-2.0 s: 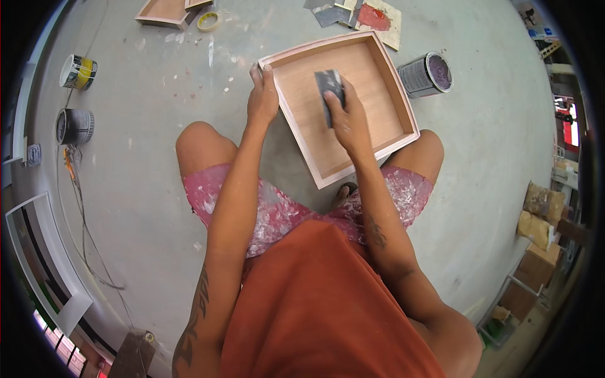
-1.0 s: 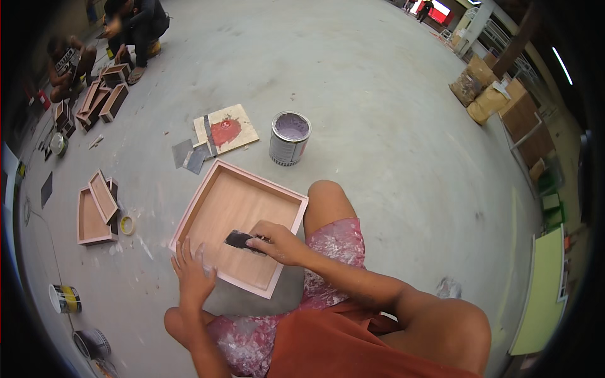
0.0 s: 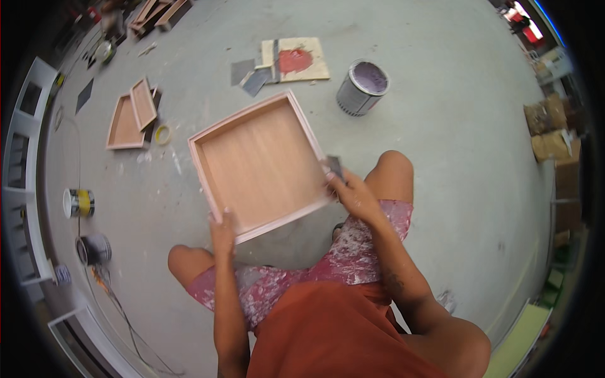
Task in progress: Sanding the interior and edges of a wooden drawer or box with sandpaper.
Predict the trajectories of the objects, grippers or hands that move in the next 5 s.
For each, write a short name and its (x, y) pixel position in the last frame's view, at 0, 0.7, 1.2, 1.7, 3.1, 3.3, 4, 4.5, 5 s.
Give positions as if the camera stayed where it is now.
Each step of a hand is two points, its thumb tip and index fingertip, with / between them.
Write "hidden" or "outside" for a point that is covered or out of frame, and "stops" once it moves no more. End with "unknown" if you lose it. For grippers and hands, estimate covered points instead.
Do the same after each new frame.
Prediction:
large square wooden drawer: (262, 166) (257, 185) (269, 194) (269, 205) (284, 206) stops
folded gray sandpaper: (334, 169) (307, 141) (303, 126) (314, 136) (298, 146) (285, 134) (293, 142) (283, 135) (294, 146)
left hand: (227, 209)/(217, 211) (325, 267)/(325, 257) (225, 220)/(208, 204) (220, 229)/(207, 222) (269, 143)/(261, 136) (269, 144)/(262, 138) (266, 147)/(258, 143) stops
right hand: (326, 181)/(323, 171) (313, 151)/(307, 131) (311, 136)/(303, 121) (307, 145)/(309, 130) (316, 159)/(294, 141) (301, 144)/(280, 126) (300, 147)/(287, 131) (296, 145)/(280, 128) (301, 151)/(288, 135)

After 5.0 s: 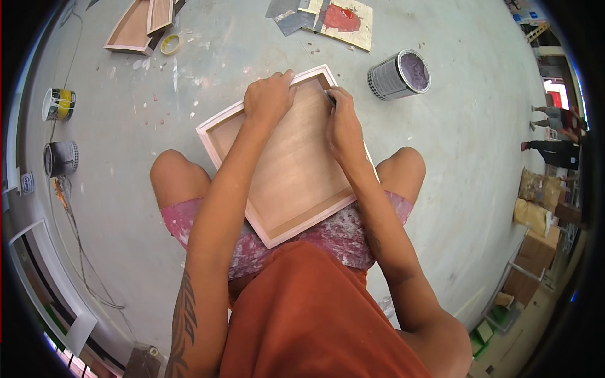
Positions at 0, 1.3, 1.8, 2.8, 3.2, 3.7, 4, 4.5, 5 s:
large square wooden drawer: (288, 157) (286, 157) (287, 155) (300, 146) (299, 140) (294, 128) (285, 120) (285, 113) (289, 120)
folded gray sandpaper: (330, 98) (325, 98) (324, 85) hidden hidden hidden hidden hidden hidden
left hand: (294, 88)/(285, 81) (293, 89)/(284, 81) (295, 87)/(285, 80) (281, 81)/(279, 83) (294, 80)/(289, 77) (292, 78)/(282, 75) (281, 73)/(273, 70) stops
right hand: (334, 106)/(329, 86) (331, 110)/(327, 94) (329, 98)/(324, 83) (311, 97)/(311, 78) (311, 77)/(307, 66) (308, 76)/(299, 68) (292, 78)/(281, 65) (295, 68)/(286, 55) (297, 71)/(289, 59)

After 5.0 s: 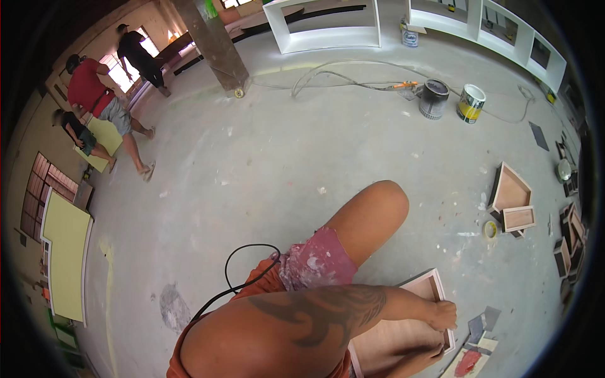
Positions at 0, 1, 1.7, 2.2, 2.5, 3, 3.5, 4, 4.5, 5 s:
folded gray sandpaper: hidden hidden hidden hidden hidden hidden hidden hidden (442, 343) (426, 350)

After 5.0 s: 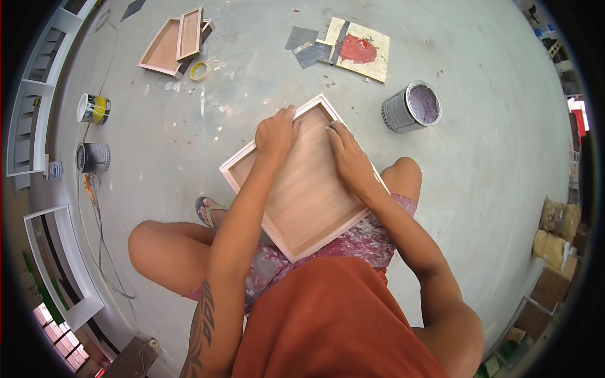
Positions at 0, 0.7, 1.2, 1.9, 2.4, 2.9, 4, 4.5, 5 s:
large square wooden drawer: (302, 180) (303, 179) (303, 179) (307, 176) (307, 177) (307, 179) (310, 173) (300, 167) (293, 168)
folded gray sandpaper: (330, 130) (324, 125) (328, 125) (352, 128) (336, 110) (338, 109) (384, 165) (382, 148) (358, 134)
left hand: (298, 121)/(290, 113) (298, 120)/(288, 115) (298, 120)/(288, 114) (303, 117)/(291, 112) (306, 117)/(295, 112) (306, 118)/(296, 113) (300, 121)/(289, 111) (317, 150)/(310, 126) (320, 152)/(306, 130)
right hand: (335, 142)/(328, 124) (332, 142)/(325, 125) (333, 143)/(327, 125) (353, 132)/(356, 118) (335, 111)/(346, 111) (334, 111)/(347, 115) (386, 154)/(384, 154) (386, 156)/(388, 131) (369, 143)/(361, 132)

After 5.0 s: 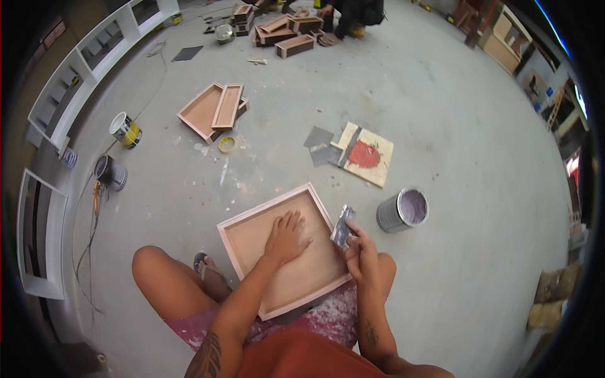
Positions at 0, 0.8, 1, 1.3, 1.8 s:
folded gray sandpaper: (344, 227) (314, 203) (320, 205) (318, 201) (314, 191)
left hand: (310, 240)/(301, 219) (309, 241)/(307, 217) (316, 240)/(313, 219) (317, 236)/(314, 215) (318, 238)/(312, 214)
right hand: (351, 235)/(347, 226) (311, 215)/(318, 200) (319, 215)/(329, 198) (318, 211)/(323, 194) (314, 202)/(316, 183)

